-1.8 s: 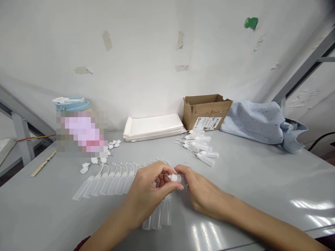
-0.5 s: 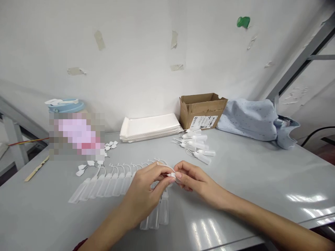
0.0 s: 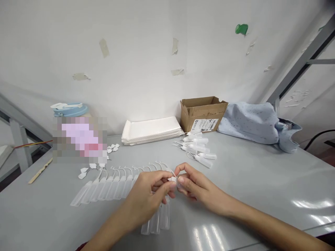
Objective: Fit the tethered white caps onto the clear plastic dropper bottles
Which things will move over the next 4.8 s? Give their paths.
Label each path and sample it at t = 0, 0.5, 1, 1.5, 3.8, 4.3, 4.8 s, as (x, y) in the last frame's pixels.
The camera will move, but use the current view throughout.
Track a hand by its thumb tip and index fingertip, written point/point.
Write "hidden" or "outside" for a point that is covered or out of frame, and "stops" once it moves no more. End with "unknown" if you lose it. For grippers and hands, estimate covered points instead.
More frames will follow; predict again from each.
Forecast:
clear plastic dropper bottle: (178, 182) (179, 182) (178, 173) (181, 175) (185, 130) stops
clear plastic dropper bottle: hidden hidden hidden hidden (179, 175) (188, 163) (190, 159)
white needle-tip cap: hidden hidden hidden hidden (87, 166) (75, 150) (89, 149)
left hand: (175, 182)/(179, 188) (173, 181)/(176, 183) (172, 173)/(172, 180) (170, 179)/(172, 184) (88, 162)/(84, 162) (79, 147)/(74, 149) (92, 147)/(90, 148)
right hand: (178, 175)/(176, 178) (177, 188)/(173, 176) (186, 176)/(174, 170) (179, 180)/(173, 179) (177, 195)/(174, 193) (193, 165)/(189, 163) (179, 193)/(171, 181)

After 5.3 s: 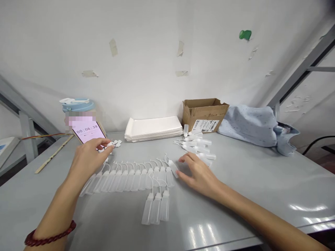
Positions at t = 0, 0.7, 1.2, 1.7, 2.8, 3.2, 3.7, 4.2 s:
clear plastic dropper bottle: (174, 169) (194, 142) hidden hidden hidden hidden hidden hidden
clear plastic dropper bottle: (164, 207) (164, 207) (164, 207) (164, 207) (168, 198) (173, 181) (175, 176) (177, 172)
white needle-tip cap: (110, 145) (112, 144) (132, 147) (149, 155) (154, 159) (166, 166) (169, 173) (170, 171)
left hand: (112, 145)/(111, 143) (114, 144)/(112, 141) (133, 146)/(128, 137) (150, 155)/(149, 146) (157, 158)/(158, 158) (168, 166)/(167, 165) (171, 172)/(171, 171) (172, 171)/(170, 169)
right hand: (180, 170)/(179, 164) (194, 144)/(192, 141) (183, 163)/(181, 162) (170, 226)/(174, 224) (165, 215)/(164, 184) (175, 196)/(169, 164) (180, 182)/(166, 167) (183, 177)/(173, 163)

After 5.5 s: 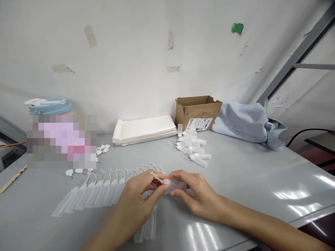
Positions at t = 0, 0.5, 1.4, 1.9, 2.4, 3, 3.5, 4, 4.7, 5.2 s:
clear plastic dropper bottle: (177, 185) (177, 188) (179, 188) (177, 187) (178, 186) (180, 187) (197, 136) (189, 136) stops
white needle-tip cap: (166, 183) (165, 186) (168, 190) (167, 189) (166, 186) (170, 188) hidden hidden hidden hidden
left hand: (166, 184)/(170, 182) (167, 188)/(167, 192) (167, 194)/(167, 200) (167, 190)/(166, 199) (166, 185)/(164, 198) (167, 191)/(171, 192) (123, 155)/(124, 154) (87, 163)/(90, 165) (97, 165)/(93, 166) (95, 167)/(95, 170)
right hand: (173, 190)/(166, 181) (172, 194)/(170, 185) (176, 189)/(169, 190) (172, 190)/(168, 189) (176, 192)/(170, 183) (176, 179)/(180, 200) (194, 137)/(192, 134) (196, 137)/(193, 130) (180, 167)/(174, 159) (168, 204)/(159, 176)

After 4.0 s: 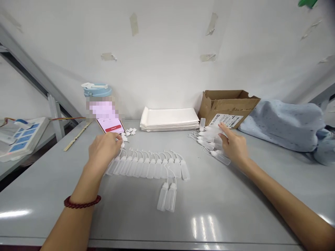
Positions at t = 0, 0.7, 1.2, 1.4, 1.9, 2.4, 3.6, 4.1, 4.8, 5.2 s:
clear plastic dropper bottle: (185, 171) (185, 171) (185, 171) (185, 172) (189, 169) (188, 178) (191, 175) (189, 172) (194, 172) (195, 173)
white needle-tip cap: hidden hidden hidden (125, 143) (154, 138) (181, 157) (184, 160) (182, 160) (185, 166) (186, 167)
left hand: (121, 141)/(122, 142) (127, 143)/(123, 144) (126, 145)/(125, 147) (126, 144)/(124, 149) (156, 136)/(153, 140) (181, 153)/(181, 162) (184, 155)/(184, 166) (183, 157)/(181, 166) (186, 166)/(187, 166) (189, 169)/(191, 172)
right hand: (221, 133)/(218, 126) (203, 159)/(197, 151) (188, 188)/(181, 162) (187, 184)/(181, 161) (192, 179)/(188, 160) (195, 188)/(189, 169) (201, 182)/(194, 167) (211, 179)/(189, 181) (200, 178)/(197, 182) (199, 169)/(200, 173)

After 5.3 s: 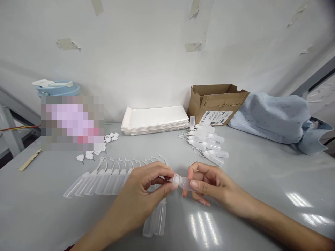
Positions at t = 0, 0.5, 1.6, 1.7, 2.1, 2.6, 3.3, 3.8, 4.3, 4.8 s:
clear plastic dropper bottle: (186, 183) (185, 185) (188, 184) (187, 186) (191, 186) (189, 183) (190, 185) (191, 183) (192, 186) (194, 187)
white needle-tip cap: (174, 181) (174, 184) (178, 183) (177, 186) (179, 186) (178, 184) (179, 186) (179, 183) (180, 186) (181, 187)
left hand: (178, 183)/(180, 185) (177, 181)/(173, 198) (181, 177)/(179, 194) (180, 178)/(176, 198) (184, 184)/(178, 197) (181, 188)/(184, 192) (181, 189)/(180, 191) (181, 180)/(175, 203) (181, 182)/(176, 207) (181, 192)/(184, 198)
right hand: (189, 181)/(192, 184) (199, 189)/(189, 197) (195, 188)/(192, 194) (197, 190)/(192, 198) (195, 189)/(193, 195) (191, 183)/(196, 187) (192, 187)/(193, 192) (193, 188)/(193, 193) (192, 190)/(193, 191) (190, 187)/(188, 186)

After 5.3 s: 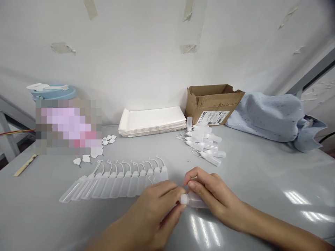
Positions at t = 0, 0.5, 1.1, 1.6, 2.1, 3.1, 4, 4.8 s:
clear plastic dropper bottle: (195, 200) (192, 179) (189, 187) (211, 142) hidden hidden hidden hidden
clear plastic dropper bottle: (156, 226) (156, 226) (156, 226) (156, 226) (156, 226) (156, 221) (184, 183) (186, 185)
white needle-tip cap: (184, 199) (184, 172) (179, 184) hidden hidden hidden hidden hidden
white needle-tip cap: hidden hidden hidden hidden hidden (112, 142) (165, 180) (175, 184)
left hand: (180, 203)/(180, 214) (163, 180)/(167, 168) (177, 188)/(181, 194) (115, 146)/(115, 146) (99, 151)/(104, 147) (111, 144)/(114, 141) (169, 185)/(171, 177) (169, 184)/(174, 195)
right hand: (189, 183)/(186, 191) (191, 175)/(186, 181) (188, 188)/(177, 189) (205, 139)/(203, 134) (199, 149)/(201, 139) outside/(158, 201) (186, 190)/(174, 173) (186, 195)/(176, 175)

